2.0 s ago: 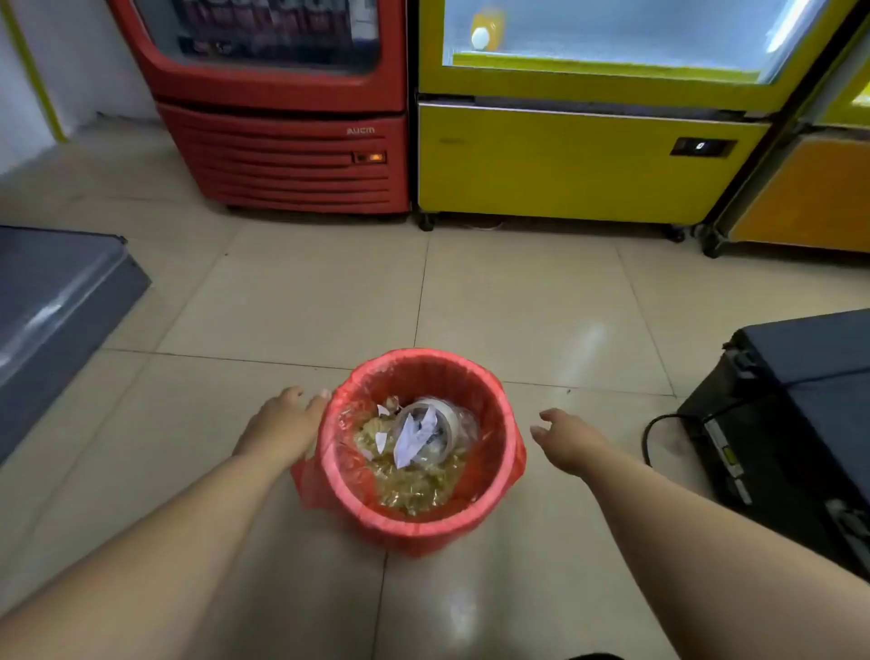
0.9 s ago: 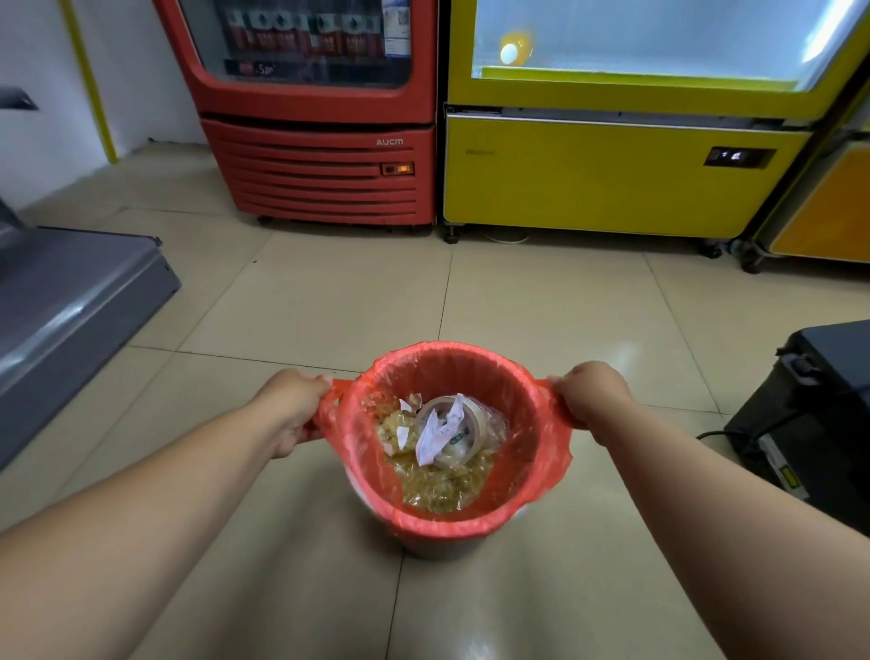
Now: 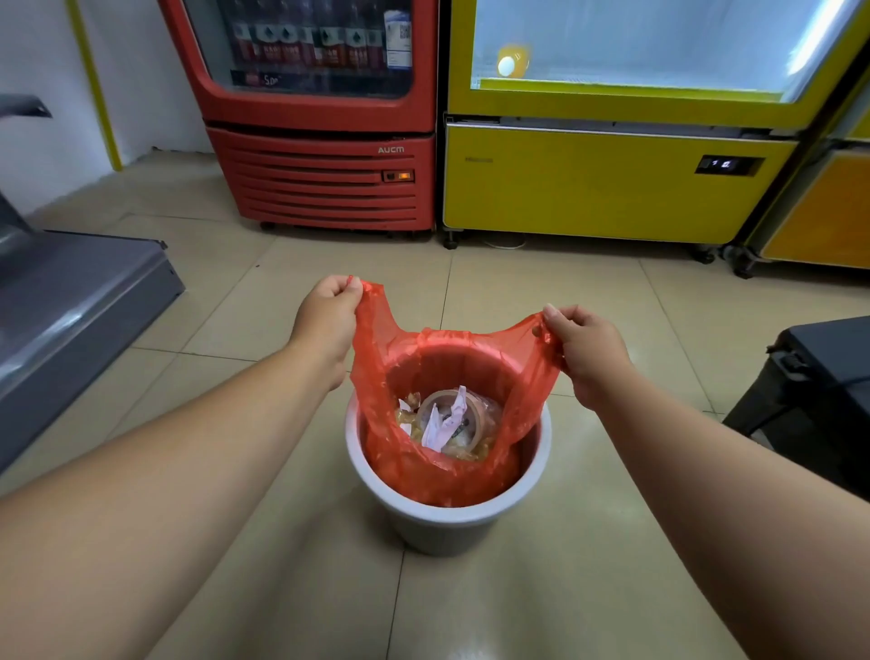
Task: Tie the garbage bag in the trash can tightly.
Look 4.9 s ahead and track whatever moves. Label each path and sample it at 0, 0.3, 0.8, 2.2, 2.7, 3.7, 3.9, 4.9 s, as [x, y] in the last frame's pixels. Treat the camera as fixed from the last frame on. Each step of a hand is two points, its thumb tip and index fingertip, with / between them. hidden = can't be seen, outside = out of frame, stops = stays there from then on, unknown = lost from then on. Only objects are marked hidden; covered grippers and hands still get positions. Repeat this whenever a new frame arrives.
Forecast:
filled red garbage bag: [449, 419] [450, 425] [451, 424] [443, 425] [444, 433] [439, 429] [439, 429] [440, 438]
left hand: [354, 277]/[369, 284] [352, 301]/[361, 312] [303, 287]/[305, 275] [478, 289]/[482, 322] [456, 324]/[466, 307] [430, 330]/[434, 339] [438, 327]/[442, 340] [402, 329]/[405, 333]
right hand: [541, 309]/[540, 326] [552, 323]/[560, 322] [570, 306]/[573, 310] [472, 315]/[479, 305] [478, 368]/[473, 329] [460, 370]/[474, 337] [461, 369]/[451, 337] [492, 440]/[506, 447]

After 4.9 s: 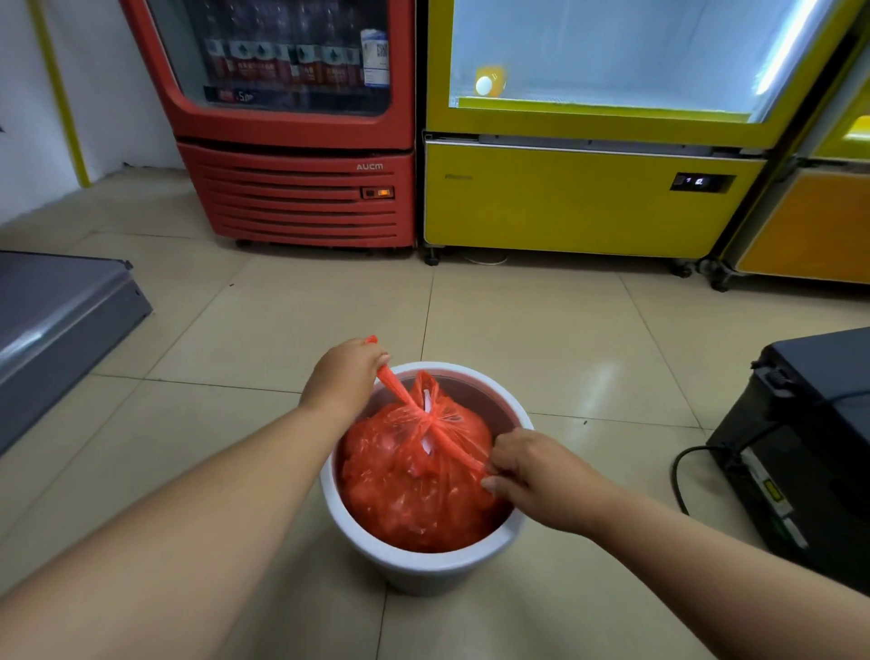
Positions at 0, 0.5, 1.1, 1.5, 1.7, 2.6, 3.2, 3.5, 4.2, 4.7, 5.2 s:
left hand: [380, 354]/[383, 358] [377, 339]/[393, 348] [350, 362]/[365, 365] [351, 343]/[367, 351] [400, 328]/[414, 339] [429, 316]/[443, 394] [438, 378]/[452, 382] [437, 376]/[455, 375] [441, 400]/[433, 413] [438, 397]/[445, 408] [423, 391]/[424, 391]
right hand: [478, 474]/[493, 481] [461, 406]/[471, 436] [502, 447]/[521, 472] [502, 438]/[521, 463] [520, 366]/[514, 394] [433, 370]/[438, 368] [491, 344]/[486, 349] [421, 408]/[424, 407] [456, 398]/[455, 413] [432, 407]/[447, 409] [442, 424]/[457, 432]

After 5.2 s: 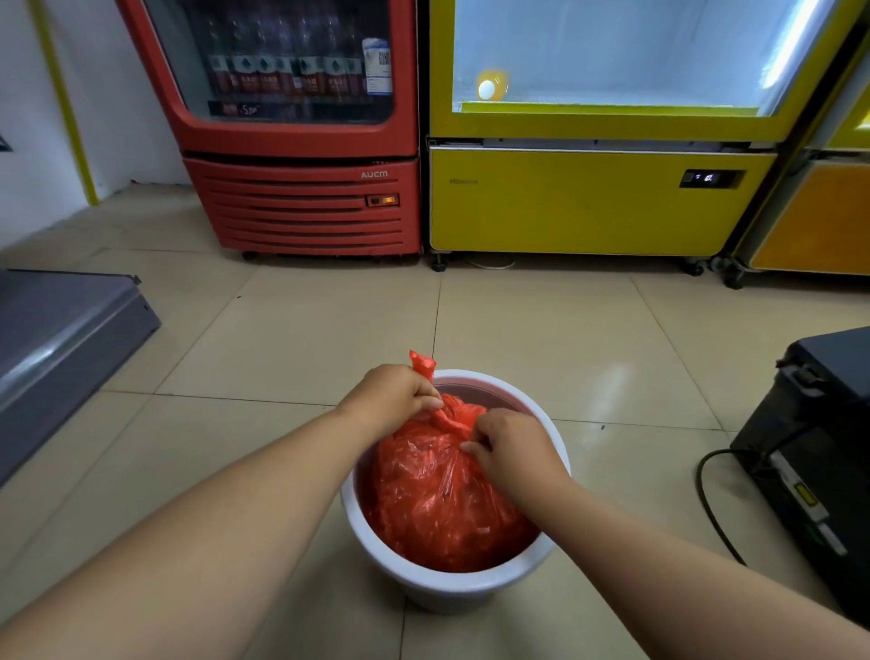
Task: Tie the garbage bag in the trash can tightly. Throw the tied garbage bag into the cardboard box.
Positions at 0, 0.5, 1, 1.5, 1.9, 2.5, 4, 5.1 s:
filled red garbage bag: [446, 487] [448, 487] [445, 498] [460, 490] [472, 441] hidden hidden hidden
left hand: [439, 400]/[440, 400] [419, 389]/[427, 379] [365, 436]/[364, 444] [373, 434]/[372, 442] [324, 345]/[327, 375] outside unknown
right hand: [460, 433]/[476, 442] [453, 443]/[478, 435] [458, 452]/[453, 443] [473, 435]/[475, 434] [488, 350]/[502, 356] unknown

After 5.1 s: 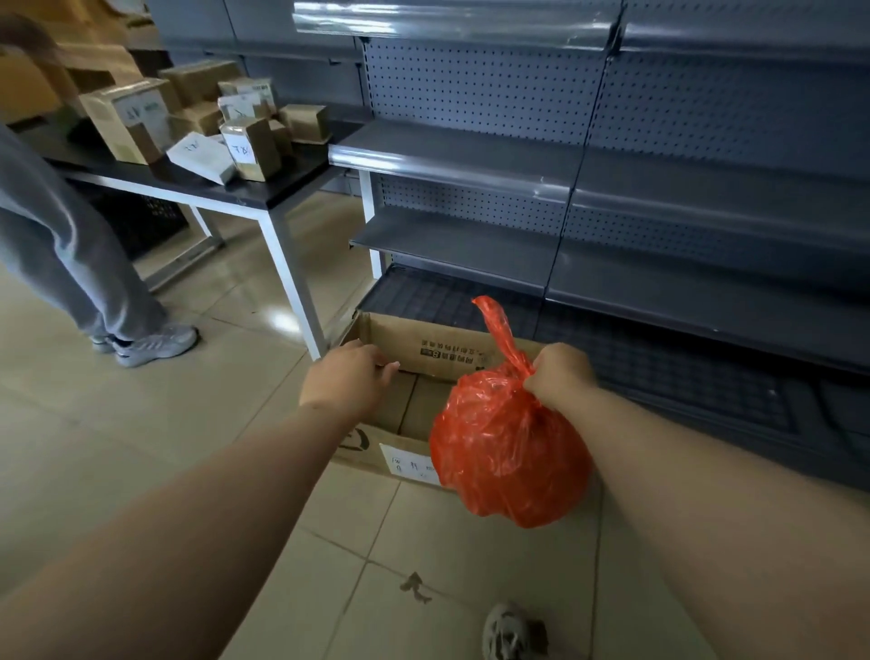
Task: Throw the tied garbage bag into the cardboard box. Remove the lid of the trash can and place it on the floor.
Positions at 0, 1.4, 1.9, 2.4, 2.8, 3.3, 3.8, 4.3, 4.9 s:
filled red garbage bag: [511, 444] [470, 313] [470, 313] hidden hidden hidden hidden hidden hidden
left hand: [395, 358]/[385, 363] [471, 249]/[464, 256] [676, 202]/[661, 211] outside unknown
right hand: [527, 381]/[528, 385] [550, 282]/[545, 281] [760, 271]/[767, 267] outside unknown

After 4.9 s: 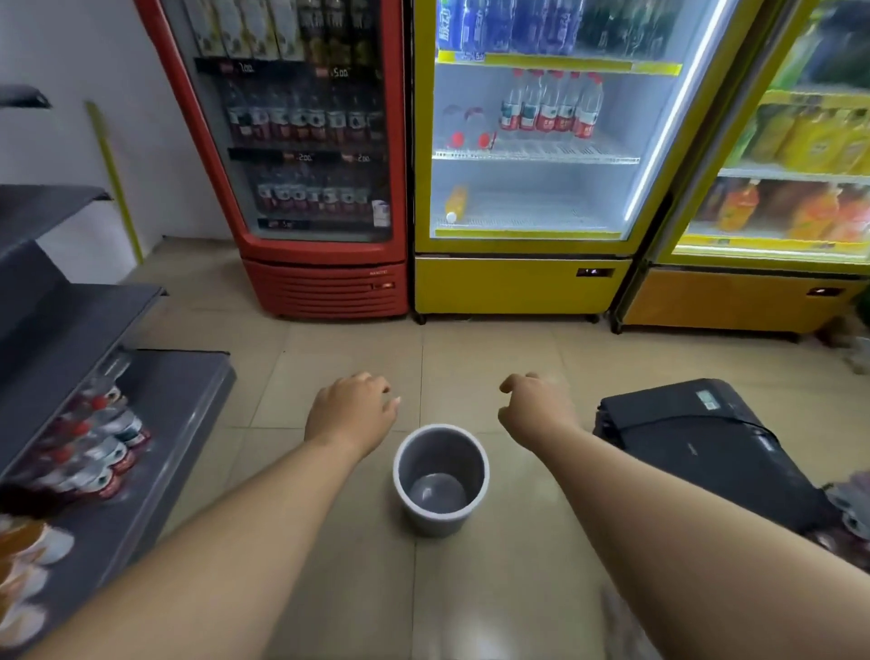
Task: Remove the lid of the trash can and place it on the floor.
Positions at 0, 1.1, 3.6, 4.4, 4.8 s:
white trash can ring lid: [440, 471] [440, 477] [507, 513] [497, 470] [497, 470]
left hand: [395, 391]/[384, 385] [403, 465]/[397, 465] [446, 451]/[439, 440] [293, 276]/[279, 273] outside
right hand: [513, 403]/[503, 380] [480, 474]/[486, 474] [547, 503]/[548, 508] [401, 269]/[419, 247] outside

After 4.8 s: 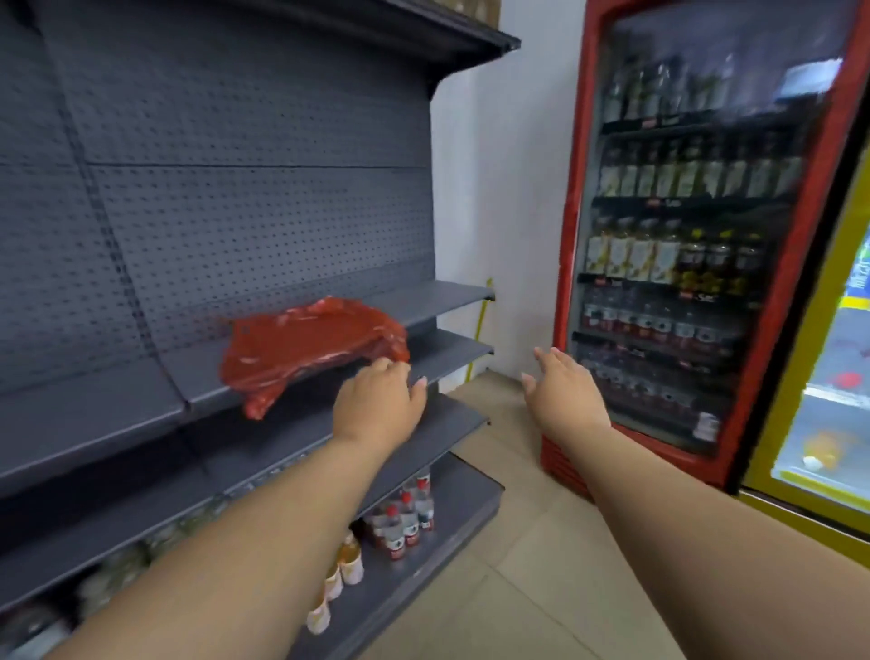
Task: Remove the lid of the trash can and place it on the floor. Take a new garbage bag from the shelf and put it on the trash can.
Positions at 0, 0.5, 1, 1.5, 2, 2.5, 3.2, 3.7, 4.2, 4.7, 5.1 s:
empty red garbage bag: [310, 347] [310, 347] [310, 347] [313, 337] [356, 307] [498, 238] [747, 597] outside [802, 644] outside outside
left hand: [420, 376]/[405, 369] [234, 332]/[224, 332] [277, 380]/[244, 351] [267, 389]/[232, 363] [263, 307]/[267, 290] [420, 199]/[424, 223] [640, 574]/[644, 588] [713, 569]/[711, 583] [659, 547]/[674, 530] [615, 596]/[616, 602] [683, 645]/outside
right hand: [523, 371]/[538, 344] [344, 322]/[362, 302] [369, 344]/[374, 336] [389, 354]/[394, 340] [427, 282]/[421, 278] [591, 217]/[601, 204] outside outside outside outside outside

